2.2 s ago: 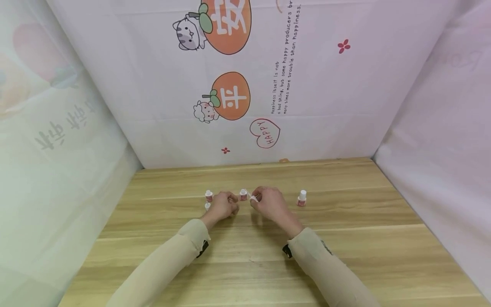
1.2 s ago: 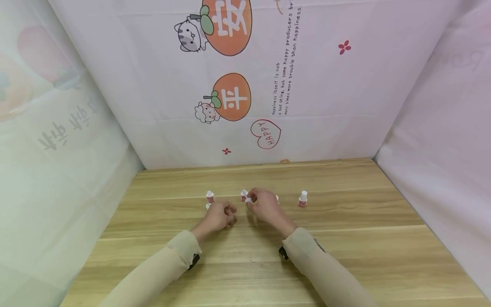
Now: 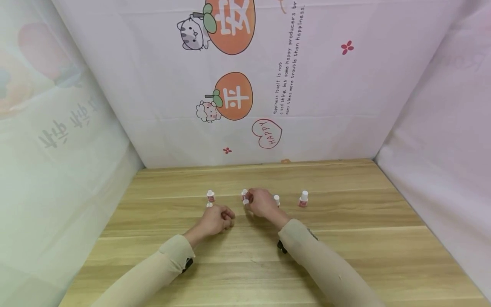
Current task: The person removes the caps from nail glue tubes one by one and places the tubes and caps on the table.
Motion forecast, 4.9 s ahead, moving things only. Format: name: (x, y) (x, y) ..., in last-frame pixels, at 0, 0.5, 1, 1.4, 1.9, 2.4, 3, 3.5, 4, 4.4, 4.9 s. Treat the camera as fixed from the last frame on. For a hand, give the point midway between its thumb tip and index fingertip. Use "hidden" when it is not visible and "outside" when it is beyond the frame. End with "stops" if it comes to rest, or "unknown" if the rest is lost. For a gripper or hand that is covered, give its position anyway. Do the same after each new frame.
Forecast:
nail glue tube with pink label: (277, 204) (277, 204) (277, 204) (277, 204) (277, 204) (277, 204) (277, 204) (277, 204) (275, 208) (273, 209) (267, 210)
left hand: (238, 221) (239, 221) (239, 222) (241, 222) (242, 221) (244, 221) (249, 220) stops
right hand: (250, 203) (252, 205) (255, 204) (257, 205) (259, 208) (263, 212) (273, 210) (282, 199) (280, 199) (277, 201) (272, 204)

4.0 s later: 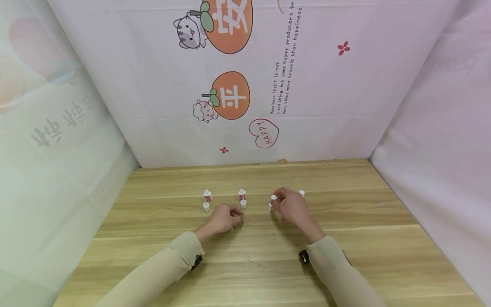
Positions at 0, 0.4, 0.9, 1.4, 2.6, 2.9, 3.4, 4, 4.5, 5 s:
nail glue tube with pink label: (272, 207) (269, 209) (263, 210) (259, 214) (248, 216) stops
white nail glue brush cap: (273, 199) (270, 200) (265, 202) (260, 204) (249, 208) stops
right hand: (277, 199) (273, 201) (269, 204) (263, 205) (254, 210) stops

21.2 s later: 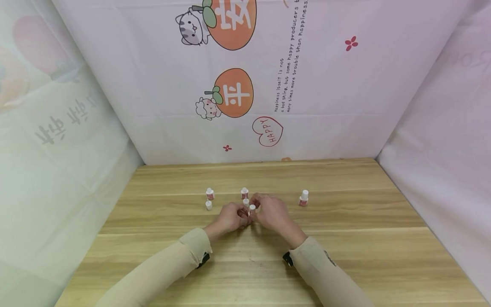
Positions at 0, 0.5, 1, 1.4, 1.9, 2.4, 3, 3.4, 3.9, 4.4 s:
white nail glue brush cap: (252, 207) (252, 208) (252, 207) (252, 208) (252, 207) (253, 207) (253, 205) (254, 203) (257, 197) (264, 194)
right hand: (256, 210) (256, 210) (256, 210) (256, 210) (256, 209) (256, 209) (257, 209) (257, 205) (260, 199) (266, 196)

